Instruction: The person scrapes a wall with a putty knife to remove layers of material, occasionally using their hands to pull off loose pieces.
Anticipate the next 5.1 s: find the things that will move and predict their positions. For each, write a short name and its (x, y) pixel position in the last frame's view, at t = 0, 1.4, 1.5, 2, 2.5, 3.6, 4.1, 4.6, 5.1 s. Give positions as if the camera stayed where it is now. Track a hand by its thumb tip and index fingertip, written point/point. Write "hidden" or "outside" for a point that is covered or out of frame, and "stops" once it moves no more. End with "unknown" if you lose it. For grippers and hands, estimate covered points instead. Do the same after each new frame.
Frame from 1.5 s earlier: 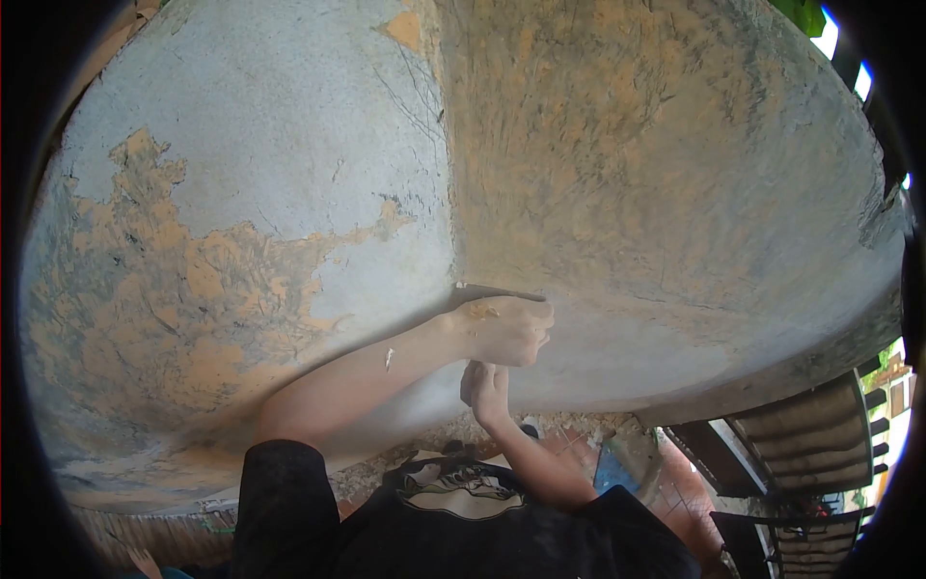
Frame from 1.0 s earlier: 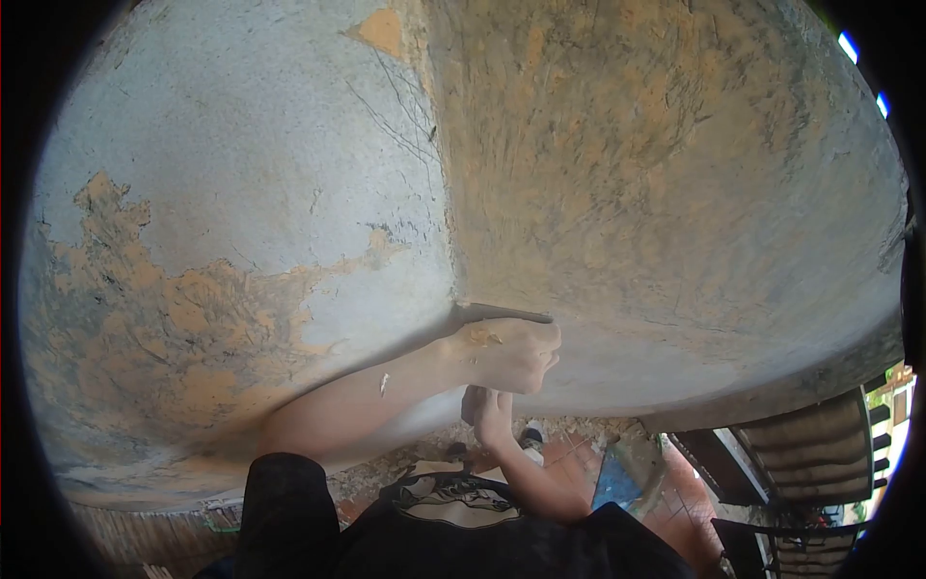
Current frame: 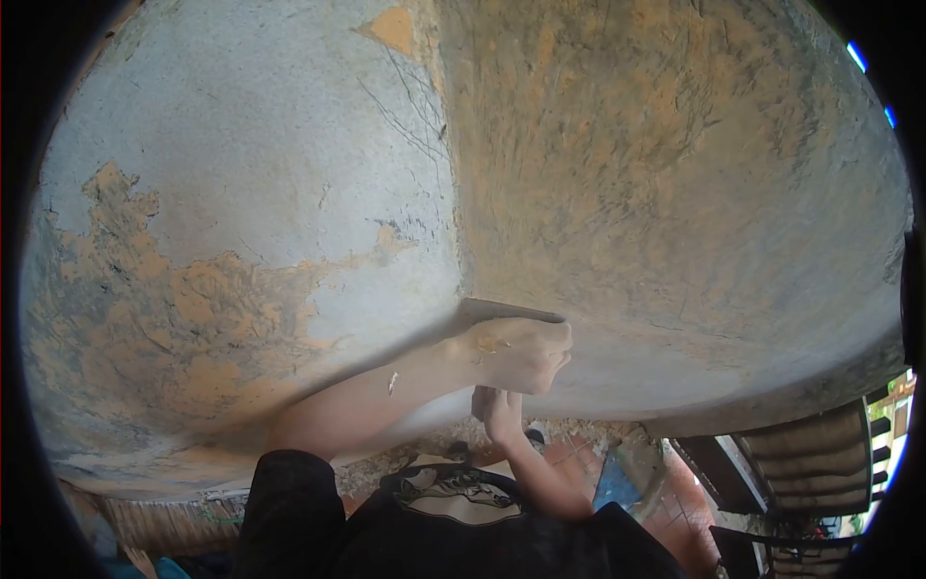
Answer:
putty knife with yellow handle: (498, 311) (506, 277) (505, 286) (501, 291) (497, 288) (495, 279) (500, 214) (620, 514) (657, 535)
left hand: (537, 362)/(534, 357) (563, 338)/(542, 335) (562, 348)/(539, 344) (564, 347)/(544, 347) (568, 350)/(543, 347) (577, 334)/(556, 333) (612, 306)/(577, 316) (489, 471)/(481, 456) (539, 454)/(528, 448)
right hand: (502, 368)/(482, 384) (499, 350)/(484, 378) (505, 352)/(484, 382) (510, 359)/(490, 389) (505, 359)/(486, 400) (507, 344)/(488, 392) (517, 329)/(503, 393) (603, 523)/(608, 523) (651, 543)/(640, 549)

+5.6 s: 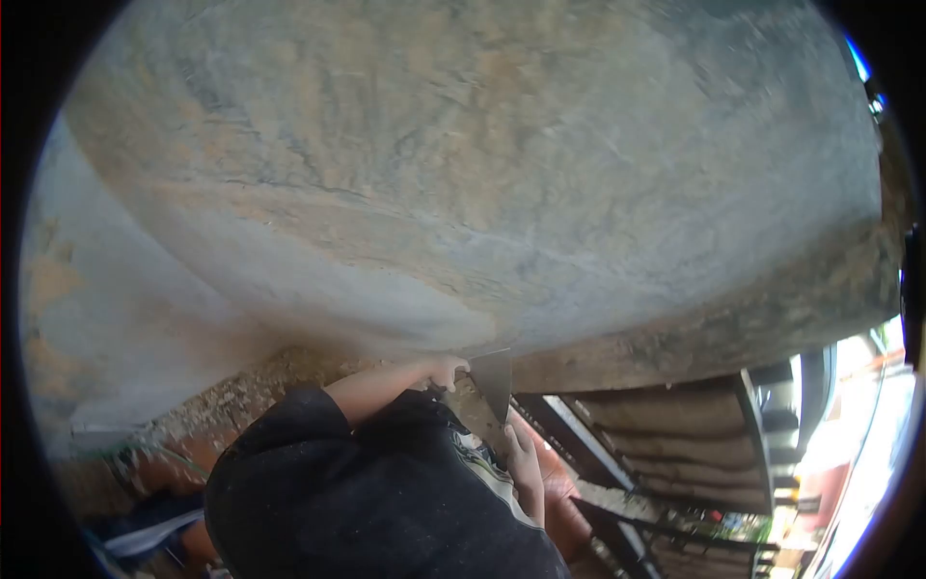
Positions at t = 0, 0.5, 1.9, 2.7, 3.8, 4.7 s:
putty knife with yellow handle: (495, 385) (479, 357) (491, 306) (475, 331) (415, 318) (511, 401)
left hand: (449, 390)/(466, 371) (422, 371)/(419, 362) (505, 292)/(491, 311) (337, 328)/(326, 328) (305, 362)/(298, 364) (482, 410)/(476, 370)
right hand: (507, 426)/(494, 424) (528, 399)/(513, 385) (607, 373)/(568, 376) (535, 402)/(553, 395) (435, 346)/(453, 355) (570, 386)/(555, 405)

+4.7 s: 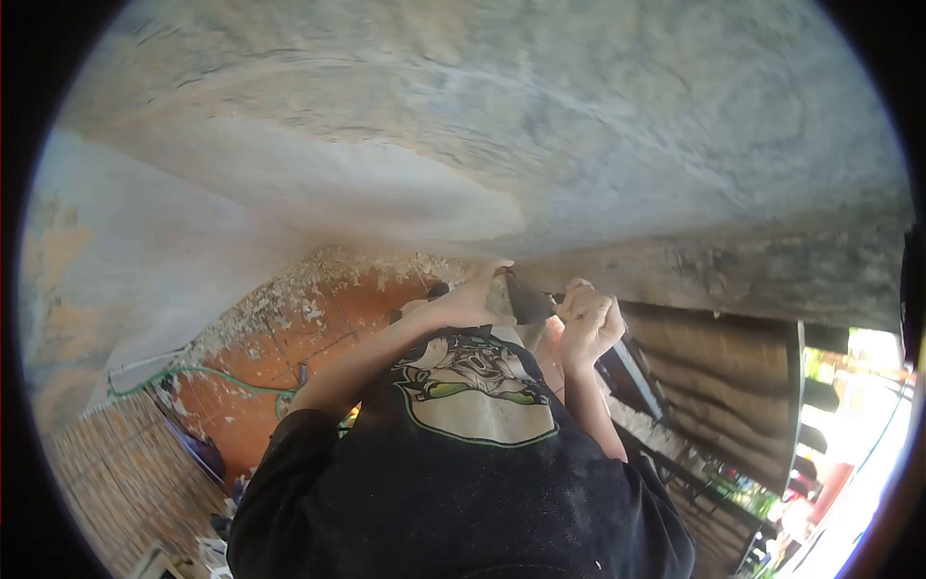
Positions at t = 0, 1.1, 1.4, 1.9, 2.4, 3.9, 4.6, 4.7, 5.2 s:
putty knife with yellow handle: (531, 301) (501, 397) (468, 373) (274, 272) (80, 208) (92, 164) (93, 181) (122, 195) (269, 257)
left hand: (504, 309)/(502, 262) (471, 377)/(505, 364) (444, 350)/(481, 339) (300, 268)/(291, 259) (168, 150)/(135, 152) (167, 117)/(158, 106) (180, 128)/(160, 131) (180, 143)/(161, 141) (310, 246)/(284, 257)
right hand: (603, 292)/(584, 312) (524, 426)/(516, 401) (485, 411)/(480, 380) (271, 322)/(260, 281) unknown

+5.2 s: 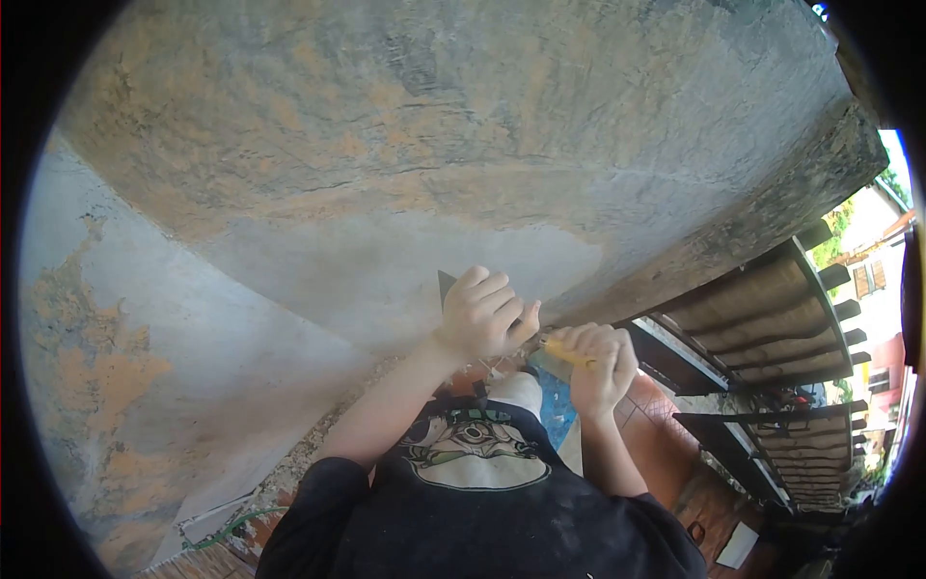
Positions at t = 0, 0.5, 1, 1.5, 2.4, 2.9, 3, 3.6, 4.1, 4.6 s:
putty knife with yellow handle: (499, 321) (577, 255) (574, 220) (585, 224) (586, 227) (586, 226) (569, 230) (570, 229) (573, 227) (582, 226)
left hand: (533, 303)/(505, 321) (635, 294)/(605, 295) (640, 223)/(621, 243) (643, 224)/(626, 242) (640, 228)/(622, 241) (644, 232)/(625, 244) (637, 231)/(617, 245) (632, 227)/(612, 243) (633, 225)/(617, 239) (640, 226)/(620, 239)
right hand: (606, 338)/(591, 349) (620, 323)/(608, 328) (656, 260)/(657, 272) (654, 260)/(664, 274) (649, 261)/(658, 275) (648, 259)/(654, 274) (640, 262)/(649, 276) (640, 262)/(647, 273) (645, 258)/(649, 270) (651, 257)/(655, 268)

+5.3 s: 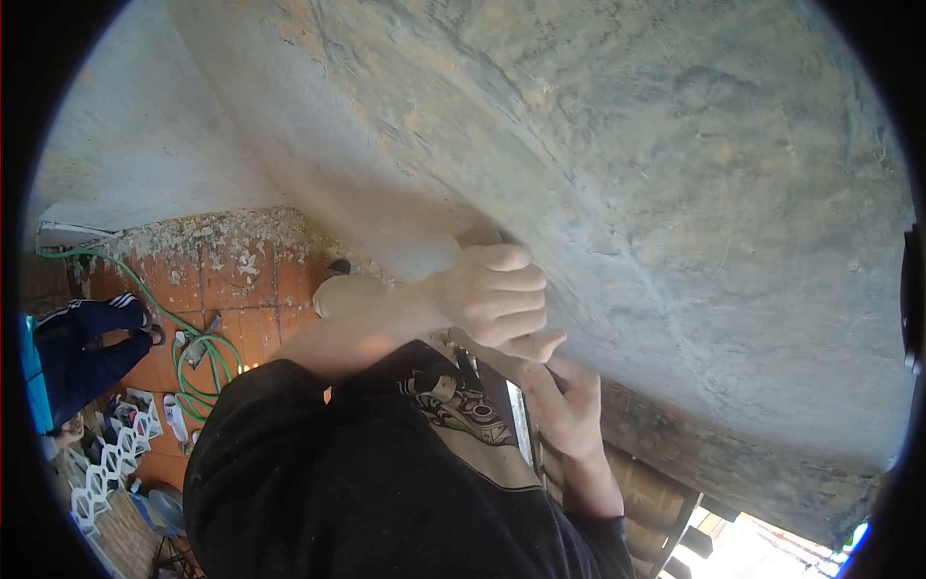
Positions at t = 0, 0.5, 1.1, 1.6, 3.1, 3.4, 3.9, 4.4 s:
putty knife with yellow handle: (489, 240) (517, 267) (519, 261) (496, 242) (517, 256) (507, 246) (514, 234) (454, 205)
left hand: (564, 329)/(514, 319) (574, 356)/(528, 339) (571, 359)/(532, 342) (566, 347)/(519, 333) (579, 352)/(532, 341) (581, 344)/(533, 332) (587, 335)/(535, 323) (546, 298)/(495, 294)
right hand: (533, 364)/(526, 377) (544, 386)/(540, 409) (541, 388)/(535, 410) (537, 380)/(531, 395) (549, 389)/(541, 414) (551, 383)/(542, 407) (561, 373)/(555, 401) (535, 355)/(528, 384)

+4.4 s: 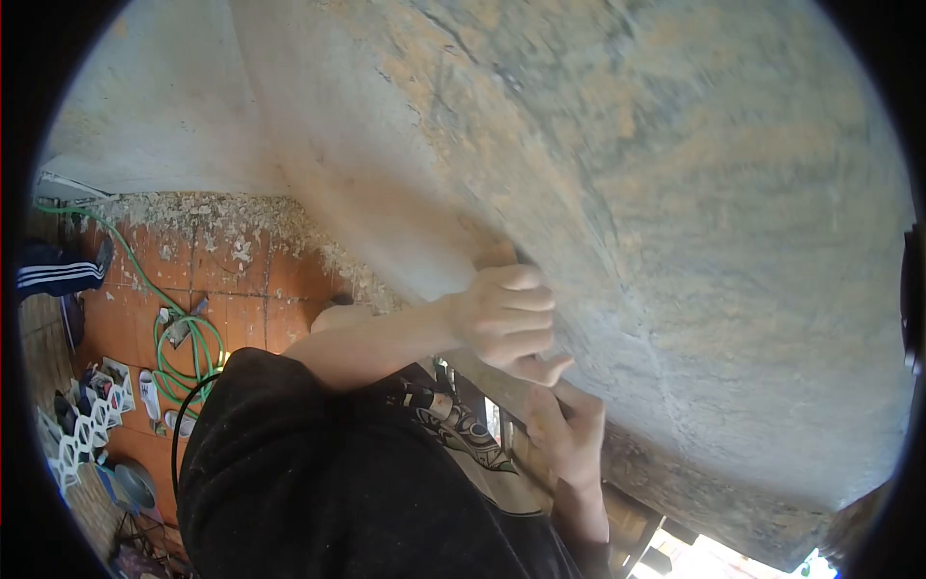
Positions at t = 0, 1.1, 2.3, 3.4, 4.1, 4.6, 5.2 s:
putty knife with yellow handle: (499, 259) (545, 283) (553, 310) (525, 288) (522, 287) (541, 298) (521, 293)
left hand: (572, 355)/(528, 344) (584, 376)/(547, 363) (589, 391)/(560, 373) (580, 378)/(546, 364) (574, 376)/(535, 369) (583, 387)/(543, 371) (566, 384)/(529, 364)
right hand: (549, 394)/(541, 417) (542, 387)/(527, 410) (543, 399)/(531, 407) (539, 397)/(536, 402) (534, 407)/(531, 403) (546, 408)/(547, 400) (532, 401)/(528, 411)

